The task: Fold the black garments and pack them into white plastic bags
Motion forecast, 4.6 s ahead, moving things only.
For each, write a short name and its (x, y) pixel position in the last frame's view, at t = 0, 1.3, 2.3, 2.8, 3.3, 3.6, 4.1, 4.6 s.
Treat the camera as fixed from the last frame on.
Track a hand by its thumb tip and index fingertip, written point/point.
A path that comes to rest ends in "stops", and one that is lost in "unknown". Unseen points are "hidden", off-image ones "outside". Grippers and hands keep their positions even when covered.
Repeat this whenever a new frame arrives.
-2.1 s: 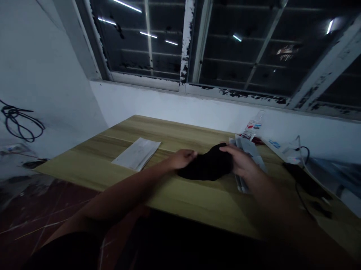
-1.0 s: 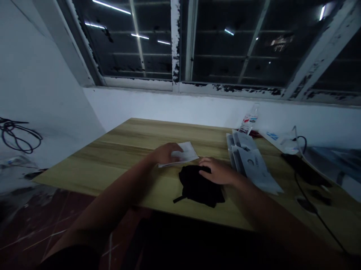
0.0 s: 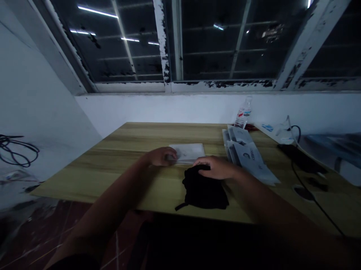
black garment: (204, 189) (189, 177) (191, 181) (187, 169) (188, 165) (190, 169) (194, 161) (198, 152)
white translucent plastic bag: (186, 154) (193, 152) (186, 157) (183, 157) (185, 156) (190, 157) (195, 157) (195, 152)
left hand: (172, 164)/(176, 161) (184, 157)/(186, 160) (188, 163)/(196, 159) (186, 157)/(194, 155) (191, 157)/(200, 157) (190, 157)/(197, 154) (190, 158)/(197, 153) (194, 166)/(193, 163)
right hand: (200, 172)/(192, 168) (186, 174)/(186, 165) (198, 194)/(186, 180) (192, 177)/(191, 175) (183, 185)/(181, 169) (186, 179)/(185, 167) (185, 184)/(184, 170) (195, 163)/(194, 159)

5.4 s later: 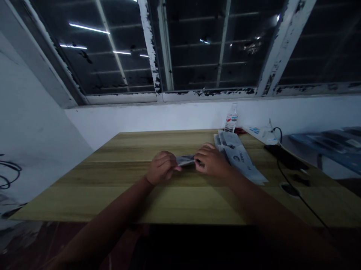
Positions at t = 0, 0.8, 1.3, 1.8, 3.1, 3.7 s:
white translucent plastic bag: (186, 160) (189, 153) (229, 139) (232, 138) stops
white translucent plastic bag: (243, 164) (243, 164) (243, 164) (230, 168) (190, 160) (194, 155)
black garment: hidden hidden hidden (229, 169) (190, 161) (193, 155)
left hand: (181, 167)/(178, 167) (159, 144)/(157, 145) (172, 150)/(172, 147) (191, 178)/(193, 164) (187, 166)/(187, 166) (176, 159)/(175, 159)
right hand: (197, 161)/(195, 163) (200, 150)/(197, 147) (227, 144)/(223, 139) (220, 153)/(224, 154) (201, 163)/(201, 165) (217, 156)/(215, 157)

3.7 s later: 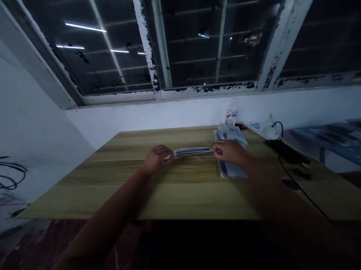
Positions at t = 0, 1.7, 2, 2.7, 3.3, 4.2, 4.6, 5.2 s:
white translucent plastic bag: (232, 133) (232, 133) (232, 133) (232, 133) (232, 133) (232, 133) (230, 127) (199, 140)
white translucent plastic bag: (193, 151) (151, 171) (126, 175) stops
black garment: (193, 151) (196, 158) (195, 162) (193, 171) (184, 161) (190, 151) stops
left hand: (175, 156)/(175, 157) (165, 149)/(161, 157) (153, 139)/(156, 146) (162, 160)/(161, 162) (161, 154)/(162, 152) (150, 162)/(145, 164) (165, 145)/(162, 147) (205, 114)/(199, 118)
right hand: (217, 152)/(215, 154) (199, 159)/(203, 164) unknown

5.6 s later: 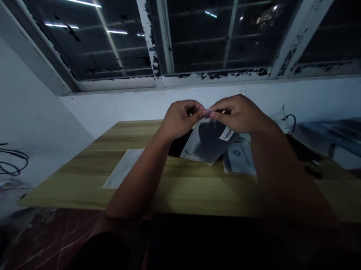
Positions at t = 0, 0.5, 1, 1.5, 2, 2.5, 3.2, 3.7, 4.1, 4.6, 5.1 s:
black garment: (210, 135) (228, 121) (197, 135) (191, 135) (239, 93) (178, 174) (186, 187) (185, 176) (181, 190) (188, 123) (190, 142)
white translucent plastic bag: (208, 138) (226, 120) (195, 135) (192, 136) (174, 134) (128, 165) stops
left hand: (213, 111)/(204, 115) (190, 123)/(189, 126) (189, 98)/(188, 96) (199, 105)/(200, 104) (157, 130)/(158, 131) (121, 175)/(122, 160) (150, 184)/(150, 182) (157, 197)/(167, 185) (131, 174)/(133, 163) (138, 109)/(136, 108) (161, 149)/(161, 147)
right hand: (209, 115)/(207, 118) (241, 90)/(243, 89) (208, 130)/(197, 123) (195, 141)/(193, 139) (251, 93)/(251, 81) (194, 141)/(191, 141) (227, 165)/(228, 168) (223, 186)/(219, 183) (234, 185)/(229, 166) (232, 88)/(232, 86) (218, 144)/(217, 145)

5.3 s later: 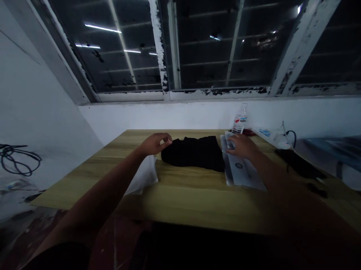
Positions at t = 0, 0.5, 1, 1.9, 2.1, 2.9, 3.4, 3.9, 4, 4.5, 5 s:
white translucent plastic bag: (236, 141) (217, 121) (200, 141) (194, 142) (194, 145) (140, 162) (140, 181) (126, 174) stops
black garment: hidden (215, 122) (200, 141) (195, 142) (193, 145) (218, 154) (195, 166) (202, 180) (199, 182) stops
left hand: (172, 143)/(171, 143) (204, 109)/(201, 107) (204, 128)/(199, 129) (195, 118)/(191, 120) (200, 124)/(197, 125) (144, 169)/(145, 160) (155, 165)/(157, 163) (167, 202)/(167, 193) (165, 197)/(170, 192) (160, 164)/(157, 165) (158, 195)/(159, 196)
right hand: (227, 149)/(227, 145) (226, 103)/(222, 105) (205, 123)/(210, 124) (202, 138)/(197, 132) (199, 150)/(196, 140) (222, 142)/(221, 140) (208, 142)/(206, 143) (238, 179)/(229, 169) (237, 189)/(229, 188) (227, 158)/(227, 155) (241, 184)/(236, 185)

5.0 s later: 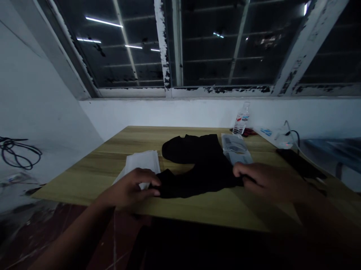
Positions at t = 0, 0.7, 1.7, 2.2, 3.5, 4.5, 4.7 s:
black garment: (200, 179) (200, 118) (197, 147) stops
white translucent plastic bag: (235, 145) (235, 145) (234, 141) (242, 129) (216, 132) (213, 140) (167, 140)
black garment: hidden hidden hidden (241, 131) (216, 134) (233, 125) (244, 133)
left hand: (160, 190)/(160, 191) (164, 114)/(162, 115) (178, 101)/(184, 116) (205, 96)/(205, 107) (193, 120)/(187, 123) (205, 141)/(199, 145) (151, 142)/(158, 138)
right hand: (243, 181)/(238, 182) (238, 109)/(233, 105) (227, 146)/(224, 144) (247, 115)/(241, 113) (240, 111)/(237, 112) (232, 119)/(233, 116) (248, 121)/(251, 117)

